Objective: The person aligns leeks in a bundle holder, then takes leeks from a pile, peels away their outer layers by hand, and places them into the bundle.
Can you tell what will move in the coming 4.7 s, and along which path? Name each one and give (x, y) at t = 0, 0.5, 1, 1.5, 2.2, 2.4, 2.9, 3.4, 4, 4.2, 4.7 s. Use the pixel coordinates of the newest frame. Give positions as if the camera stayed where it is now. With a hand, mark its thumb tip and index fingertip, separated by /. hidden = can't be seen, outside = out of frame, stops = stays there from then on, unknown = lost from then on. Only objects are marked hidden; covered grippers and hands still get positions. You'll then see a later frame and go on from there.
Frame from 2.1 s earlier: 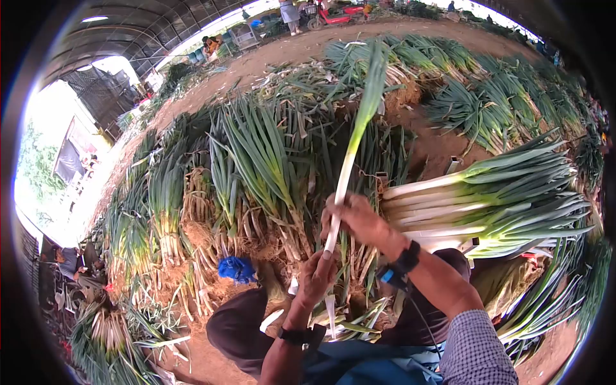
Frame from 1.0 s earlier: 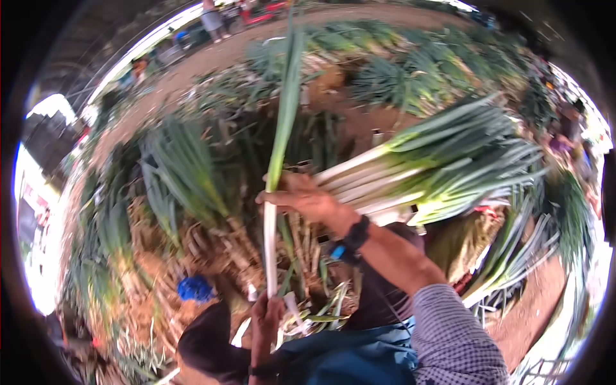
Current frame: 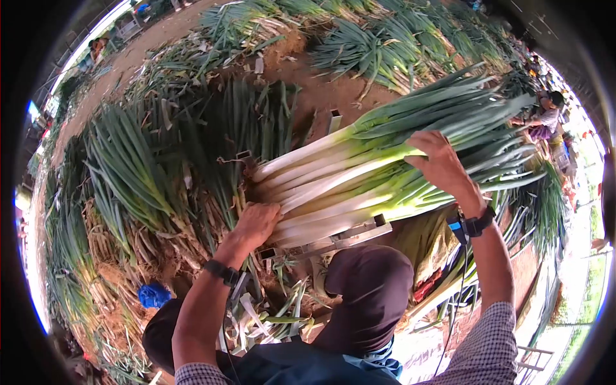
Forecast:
long peeled leek: (385, 158) (361, 139) (360, 170) (355, 179) (360, 176) stops
left hand: (281, 215)/(272, 216) (265, 189)/(264, 189) (273, 205)/(271, 204) (276, 210)/(275, 211) (290, 218)/(281, 218) (292, 220)/(280, 215) (297, 215)/(281, 211) (296, 216)/(281, 211) (298, 235)/(280, 211) stops
right hand: (411, 157)/(413, 145) (393, 138)/(395, 132) (380, 169)/(384, 158) (379, 188)/(383, 170) (388, 173)/(390, 165) (388, 174)/(388, 164) (379, 192)/(373, 166) (402, 183)/(405, 176) (378, 193)/(377, 176) (380, 196)/(381, 166) (378, 177)/(381, 154)

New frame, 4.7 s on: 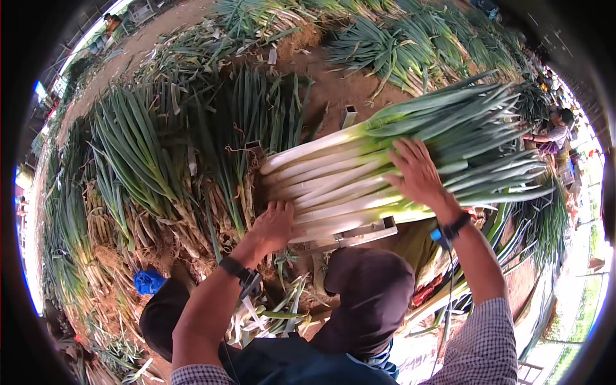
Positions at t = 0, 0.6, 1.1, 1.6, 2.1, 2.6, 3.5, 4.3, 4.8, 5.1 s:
leek with fanned green leaves: hidden hidden hidden (173, 230) (182, 214) (209, 206) (145, 271) (106, 277) (88, 315) (93, 310)
unpeeled leek with dirty stalk: hidden hidden hidden hidden hidden hidden (171, 274) (148, 284) stops
left hand: (304, 233)/(288, 206) (302, 231)/(286, 200) (232, 217)/(224, 199) (243, 275)/(235, 268) (247, 258)/(239, 256) (226, 249)/(219, 245) (225, 283)/(229, 281) (190, 301)/(196, 290) (140, 268)/(146, 262) (136, 267)/(142, 263)
right hand: (390, 177)/(395, 154) (394, 169)/(393, 162) (384, 175)/(382, 164) (245, 262)/(242, 246) (247, 280)/(238, 270) (254, 305)/(249, 294) (213, 244)/(220, 249) (146, 237)/(149, 238) (173, 276)/(178, 277) (227, 282)/(230, 266)

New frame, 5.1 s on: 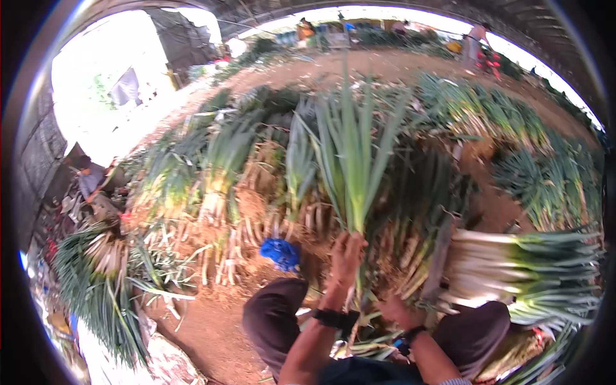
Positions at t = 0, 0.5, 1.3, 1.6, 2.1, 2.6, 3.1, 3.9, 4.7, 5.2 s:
leek with fanned green leaves: (357, 231) (410, 247) (454, 235) (463, 243) (463, 246) (464, 241) (470, 229) (463, 239) (477, 235) (484, 226)
left hand: (357, 235)/(361, 237) (383, 251)/(393, 257) (409, 253)/(403, 248) (413, 260)/(418, 252) (414, 266)/(408, 256) (396, 260)/(399, 268) (396, 276)/(393, 273) (427, 262)/(421, 253) (417, 272)/(415, 269) (358, 294)/(351, 294)
right hand: (375, 297)/(383, 287) (395, 248)/(394, 241) (424, 234)/(423, 228) (426, 242)/(425, 236) (429, 244)/(427, 238) (439, 233)/(432, 231) (462, 211)/(459, 205) (442, 233)/(434, 231) (438, 230)/(439, 232) (464, 211)/(459, 215)

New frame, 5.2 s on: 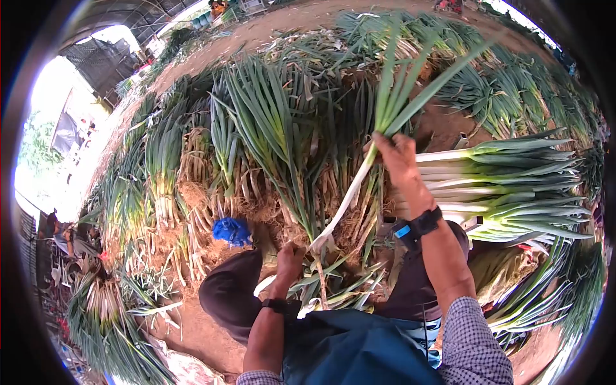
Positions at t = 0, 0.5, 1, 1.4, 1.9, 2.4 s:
leek with fanned green leaves: (375, 146) (390, 125) (418, 111) (413, 137) (368, 162) (342, 177)
unpeeled leek with dirty stalk: (308, 223) (308, 223) (308, 223) (308, 223) (308, 219) (295, 168)
left hand: (303, 250)/(297, 251) (347, 232)/(340, 231) (318, 290)/(315, 288) (299, 246)/(299, 246) (322, 246)/(320, 247) (313, 208)/(318, 198)
right hand: (375, 134)/(372, 141) (391, 113)/(386, 117) (425, 96)/(421, 97) (413, 115)/(401, 107) (368, 133)/(365, 145) (319, 178)/(320, 174)

